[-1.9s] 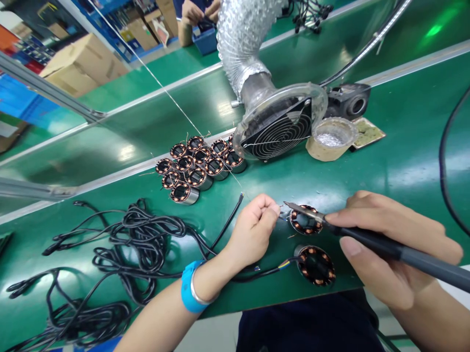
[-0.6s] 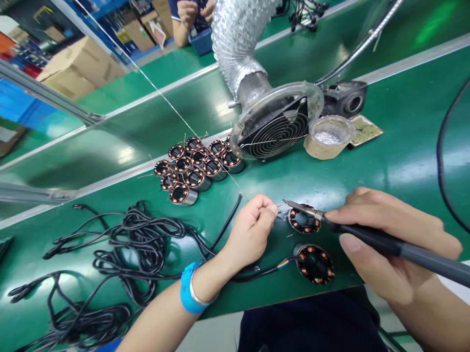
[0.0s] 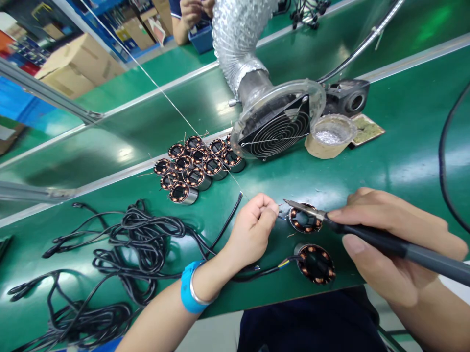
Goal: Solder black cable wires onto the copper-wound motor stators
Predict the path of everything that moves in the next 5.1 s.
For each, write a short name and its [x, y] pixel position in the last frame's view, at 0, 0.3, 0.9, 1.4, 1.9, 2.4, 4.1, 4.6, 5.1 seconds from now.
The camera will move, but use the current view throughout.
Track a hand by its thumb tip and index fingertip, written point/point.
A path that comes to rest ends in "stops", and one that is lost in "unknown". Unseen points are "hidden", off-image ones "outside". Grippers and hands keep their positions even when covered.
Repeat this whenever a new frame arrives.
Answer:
soldering iron: [382, 242] [382, 240] [382, 223] [334, 224] [325, 219] [347, 222] [407, 268] [404, 246] [343, 235]
left hand: [277, 206]/[272, 218] [278, 205]/[273, 217] [283, 205]/[275, 220] [284, 211]/[280, 225] [290, 210]/[274, 222] [288, 209]/[276, 221] [291, 210]/[277, 225] [291, 209]/[279, 225] [289, 218]/[286, 233]
right hand: [347, 230]/[330, 220] [348, 230]/[331, 222] [336, 210]/[347, 184] [300, 212]/[290, 211] [292, 215]/[286, 207] [312, 210]/[301, 198] [366, 251]/[354, 240] [353, 229]/[374, 203] [308, 221]/[301, 223]

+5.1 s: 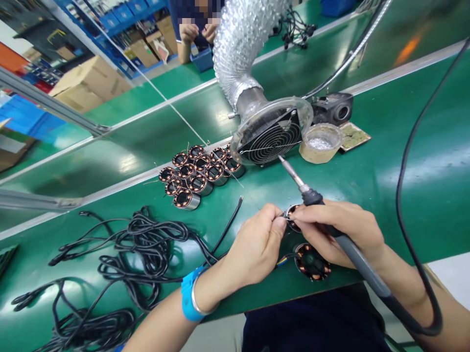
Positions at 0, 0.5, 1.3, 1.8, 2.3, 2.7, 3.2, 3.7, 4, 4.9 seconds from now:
soldering iron: [332, 230] [323, 233] [325, 224] [388, 249] [382, 251] [377, 275] [386, 271] [376, 273] [385, 271] [381, 271]
left hand: [284, 218]/[283, 232] [289, 215]/[285, 231] [284, 210]/[274, 226] [281, 214]/[274, 230] [285, 215]/[276, 231] stops
right hand: [301, 219]/[294, 221] [298, 222]/[285, 222] [297, 217]/[296, 207] [352, 237]/[338, 221] [348, 241]/[335, 230] [347, 258]/[328, 245] [354, 285]/[340, 254] [353, 259]/[333, 248] [363, 257]/[343, 245] [357, 258]/[339, 250]

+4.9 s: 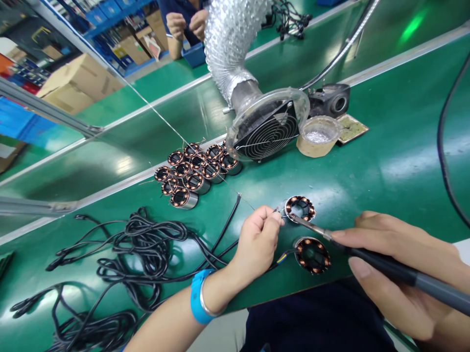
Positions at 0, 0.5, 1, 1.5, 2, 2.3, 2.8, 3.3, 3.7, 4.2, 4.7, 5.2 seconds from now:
soldering iron: [382, 263] [382, 264] [385, 267] [393, 255] [355, 205] [326, 230] [322, 239] [324, 222] [327, 225] [327, 224] [324, 227] [324, 228]
left hand: [286, 209]/[279, 225] [286, 210]/[279, 225] [286, 209]/[279, 225] [285, 208]/[279, 224] [285, 208]/[283, 222] [285, 208]/[278, 224] [285, 206]/[278, 223] [289, 221]/[278, 223] [292, 220]/[282, 227] [286, 212]/[285, 220] [278, 219]/[274, 230] [280, 220]/[275, 231]
right hand: [357, 251]/[339, 243] [354, 253]/[335, 242] [356, 251]/[335, 243] [366, 238]/[349, 227] [316, 193]/[312, 184] [298, 218]/[291, 223] [297, 227]/[284, 225] [301, 216]/[294, 213] [300, 218]/[293, 216] [297, 218]/[293, 213] [300, 219]/[293, 218] [301, 220]/[296, 222]

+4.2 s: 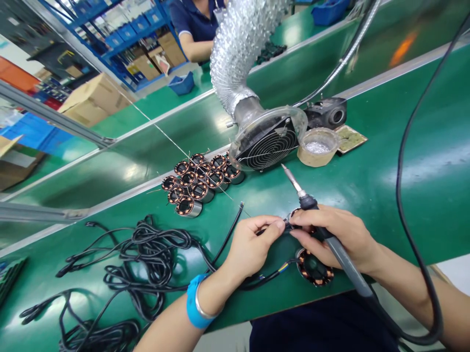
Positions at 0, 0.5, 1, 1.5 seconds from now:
left hand: [288, 222]/[287, 230] [280, 228]/[276, 239] [282, 229]/[277, 241] [287, 229]/[284, 238]

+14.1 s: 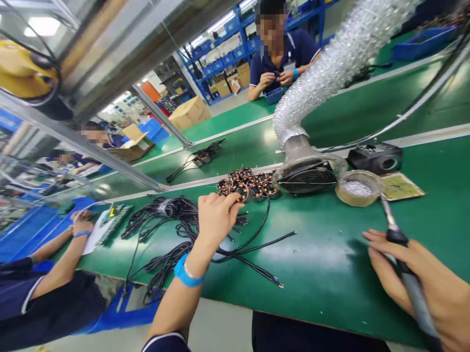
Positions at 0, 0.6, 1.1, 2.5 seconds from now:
soldering iron: [408, 274] [389, 269] [366, 268] [365, 275]
copper-wound motor stator: [241, 194] [326, 249] [339, 261] [337, 262]
copper-wound motor stator: [225, 189] [331, 222] stops
left hand: [243, 203]/[240, 199] [320, 237]/[319, 219] [313, 246]/[317, 247] [325, 266]/[313, 271]
right hand: [367, 251]/[369, 246] [359, 251]/[356, 240] [342, 275]/[339, 254] [334, 270]/[338, 252]

